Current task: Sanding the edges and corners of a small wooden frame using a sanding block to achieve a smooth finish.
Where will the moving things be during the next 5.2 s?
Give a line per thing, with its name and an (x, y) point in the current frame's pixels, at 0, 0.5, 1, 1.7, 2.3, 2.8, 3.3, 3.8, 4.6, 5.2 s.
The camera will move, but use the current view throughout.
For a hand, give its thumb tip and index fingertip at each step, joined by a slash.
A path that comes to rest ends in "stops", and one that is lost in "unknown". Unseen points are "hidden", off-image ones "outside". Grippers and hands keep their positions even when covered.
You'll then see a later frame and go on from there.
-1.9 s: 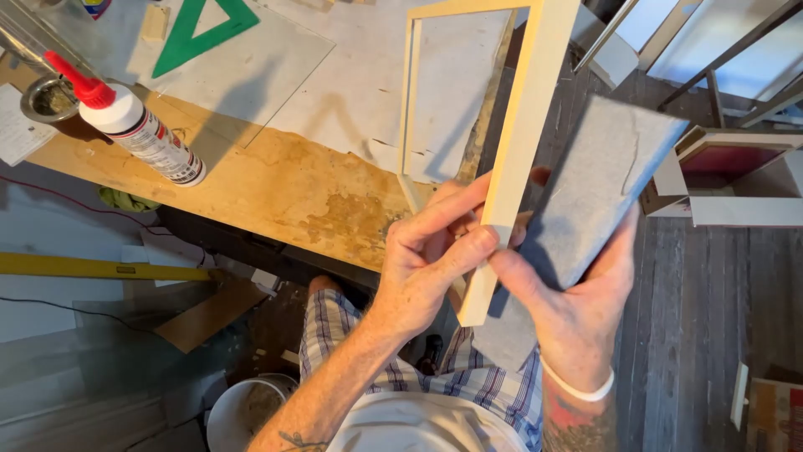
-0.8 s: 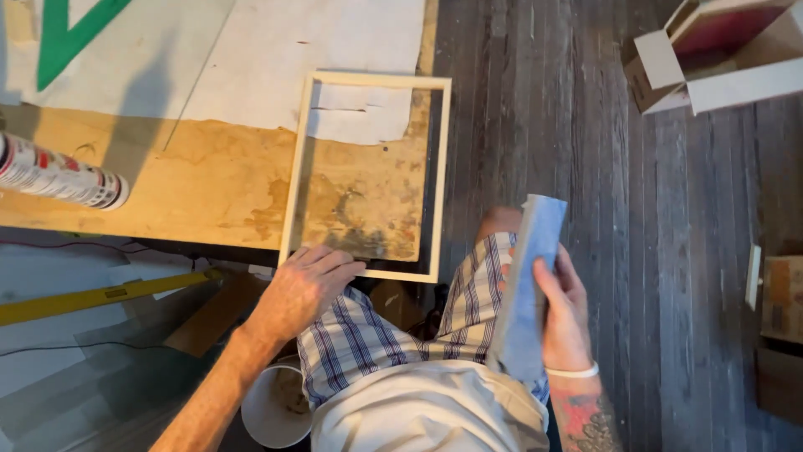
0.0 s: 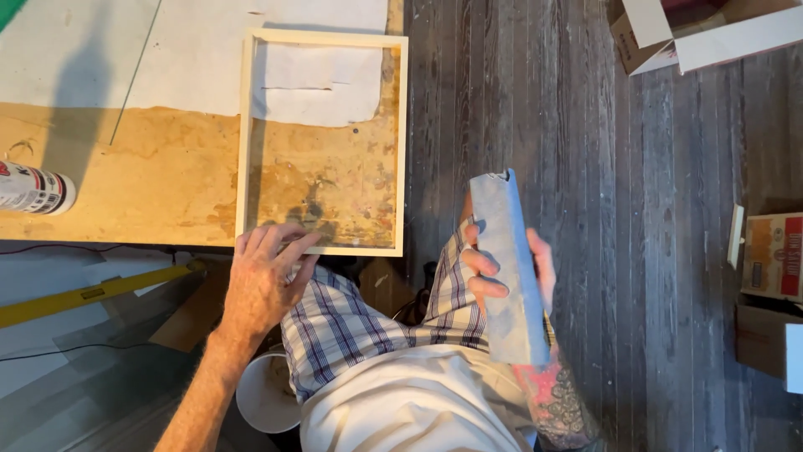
blue-grey sandpaper-wrapped sanding block: (509, 269) (479, 258) (468, 272) (470, 276) (469, 282) (450, 270) (467, 268) (460, 264) (407, 213) (418, 67)
left hand: (317, 255)/(320, 237) (478, 305)/(459, 271) (482, 310)/(464, 274) (466, 309)/(459, 269) (460, 294)/(470, 272) (462, 283)/(438, 228) (465, 279)/(449, 227) (450, 273)/(434, 224) (392, 262)/(398, 204) (392, 270)/(401, 198)
right hand: (528, 231)/(480, 206) (497, 242)/(513, 197) (478, 258)/(481, 228) (486, 275)/(496, 232) (485, 277)/(498, 229) (468, 262)/(502, 230) (483, 262)/(482, 262) (471, 260)/(477, 251) (402, 200)/(419, 166) (415, 63)/(430, 32)

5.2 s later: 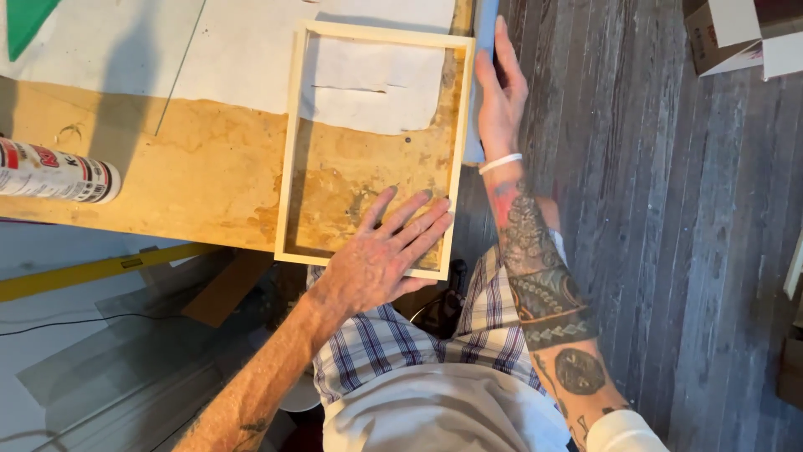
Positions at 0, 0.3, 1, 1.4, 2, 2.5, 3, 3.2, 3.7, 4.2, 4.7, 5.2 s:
small wooden frame: (375, 149) (370, 146) (366, 150) (363, 147) (364, 150) (361, 149) (357, 151) (362, 151) (379, 155) (388, 157) (389, 160) (380, 161)
blue-grey sandpaper-wrapped sanding block: (482, 69) (449, 280) (464, 189) (465, 168) (457, 252) (455, 246) (452, 252) (477, 98) (478, 72) (466, 132) stops
right hand: (480, 65)/(501, 30) (451, 275)/(467, 236) (462, 180)/(481, 141) (467, 143)/(488, 106) (456, 236)/(479, 199) (457, 237)/(477, 197) (454, 243)/(475, 203) (478, 90)/(496, 53) (477, 65)/(496, 33) (463, 119)/(482, 85) (466, 132)/(486, 97) (466, 124)/(483, 86)

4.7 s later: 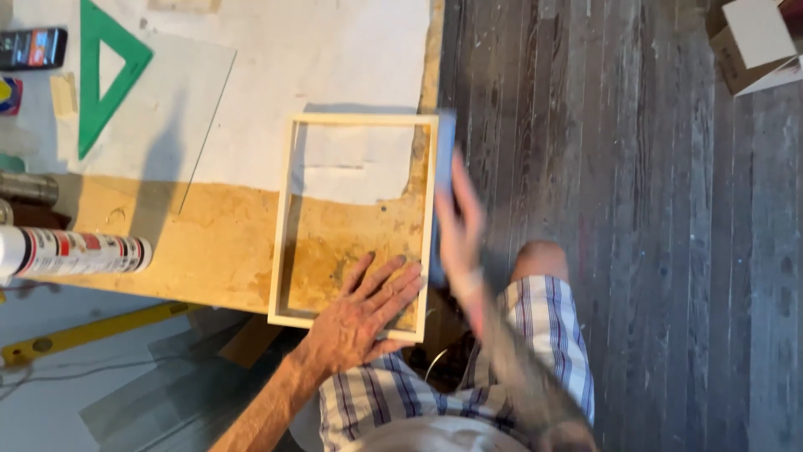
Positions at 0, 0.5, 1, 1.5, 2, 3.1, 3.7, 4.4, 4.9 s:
small wooden frame: (356, 225) (353, 224) (350, 221) (348, 221) (347, 215) (345, 212) (347, 215) (348, 236) (308, 303)
blue-grey sandpaper-wrapped sanding block: (442, 198) (442, 192) (448, 164) (446, 192) (426, 330) (421, 352) (412, 357) (554, 240) (566, 279)
left hand: (409, 350)/(422, 280) (414, 350)/(422, 279) (413, 344)/(421, 275) (413, 340)/(420, 274) (410, 343)/(415, 273) (410, 340)/(416, 271) (413, 344)/(413, 269) (404, 380)/(393, 377) outside
right hand: (440, 189)/(458, 156) (440, 182)/(457, 144) (448, 155)/(464, 120) (442, 181)/(460, 144) (428, 325)/(447, 285) (420, 346)/(442, 302) (406, 377)/(408, 337) (549, 222)/(574, 191) (568, 276)/(590, 242)

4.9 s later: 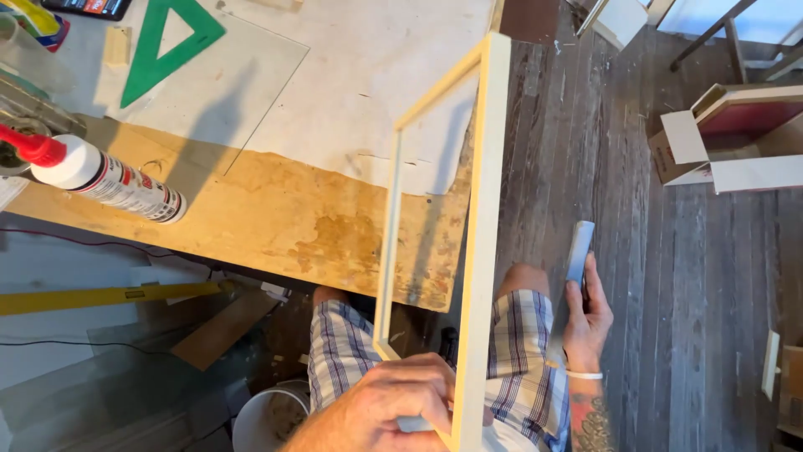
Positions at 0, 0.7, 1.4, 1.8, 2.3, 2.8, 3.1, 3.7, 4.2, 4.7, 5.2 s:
small wooden frame: (439, 239) (437, 207) (464, 238) (403, 151) (366, 192) (382, 213) (375, 224) stops
blue-grey sandpaper-wrapped sanding block: (571, 289) (506, 315) (566, 172) (498, 370) (547, 360) (540, 320) (493, 295) (475, 281) (457, 323) (469, 246) (479, 185)
left hand: (458, 438)/(447, 434) (460, 382)/(462, 376) (473, 428)/(471, 417) (408, 308)/(405, 322) (275, 261)/(303, 265) (407, 285)/(413, 287) (375, 307)/(385, 302) (392, 306)/(427, 282) (410, 307)/(440, 287) (430, 313)/(452, 275) (434, 316)/(457, 270)
right hand: (574, 286)/(592, 260) (518, 306)/(496, 274) (574, 162)/(556, 121) (476, 390)/(485, 333) (542, 348)/(547, 320) (550, 313)/(567, 274) (500, 295)/(515, 258) (479, 279)/(497, 246) (457, 314)/(475, 279) (470, 242)/(488, 210) (482, 179)/(499, 154)

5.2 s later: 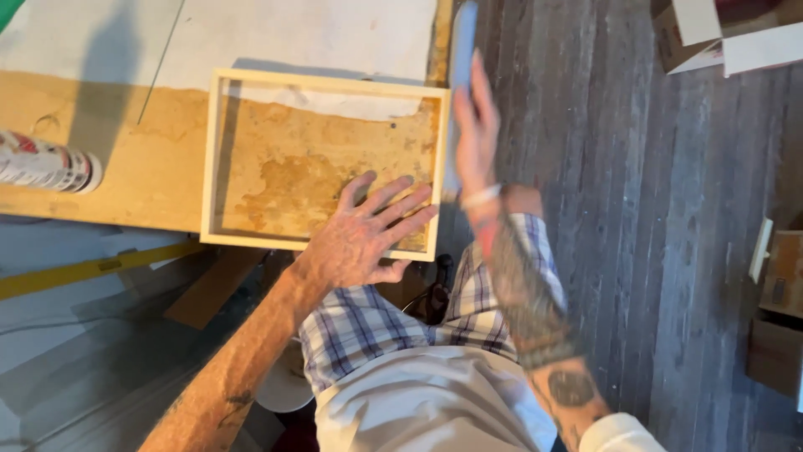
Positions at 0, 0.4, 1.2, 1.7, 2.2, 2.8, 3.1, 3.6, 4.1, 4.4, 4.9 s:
blue-grey sandpaper-wrapped sanding block: (457, 100) (453, 158) (450, 146) (460, 115) (457, 112) (447, 189) (453, 163) (458, 121) (449, 200) (446, 197) (447, 166)
right hand: (460, 91)/(479, 56) (454, 149)/(472, 111) (451, 133)/(467, 101) (464, 105)/(478, 68) (456, 103)/(475, 68) (443, 183)/(462, 141) (450, 149)/(469, 112) (477, 112)/(484, 75) (442, 190)/(466, 146) (440, 193)/(463, 151) (435, 173)/(445, 128)

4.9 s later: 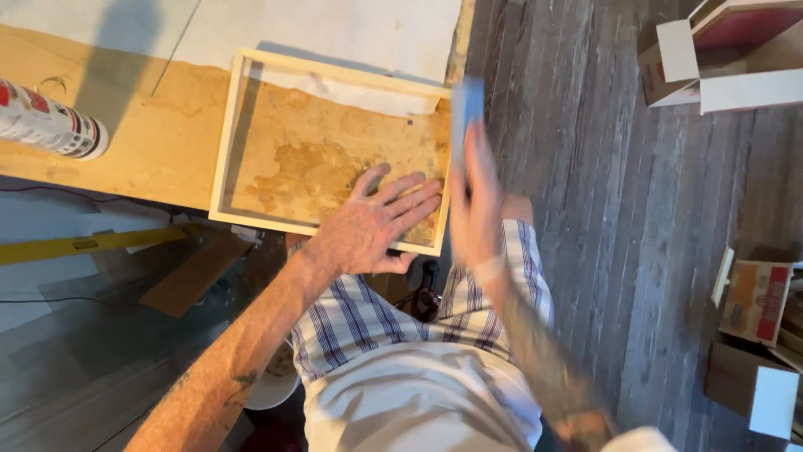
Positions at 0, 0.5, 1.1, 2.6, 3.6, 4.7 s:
blue-grey sandpaper-wrapped sanding block: (465, 163) (499, 78) (556, 268) (548, 280) (458, 191) (450, 225)
left hand: (415, 255)/(437, 200) (415, 258)/(438, 187) (400, 280)/(417, 278) (413, 268)/(422, 257) (417, 252)/(432, 231) (417, 255)/(430, 232)
right hand: (452, 169)/(467, 126) (494, 60)/(514, 19) (564, 258)/(573, 229) (555, 271)/(565, 244) (453, 193)/(476, 157) (448, 222)/(466, 188)

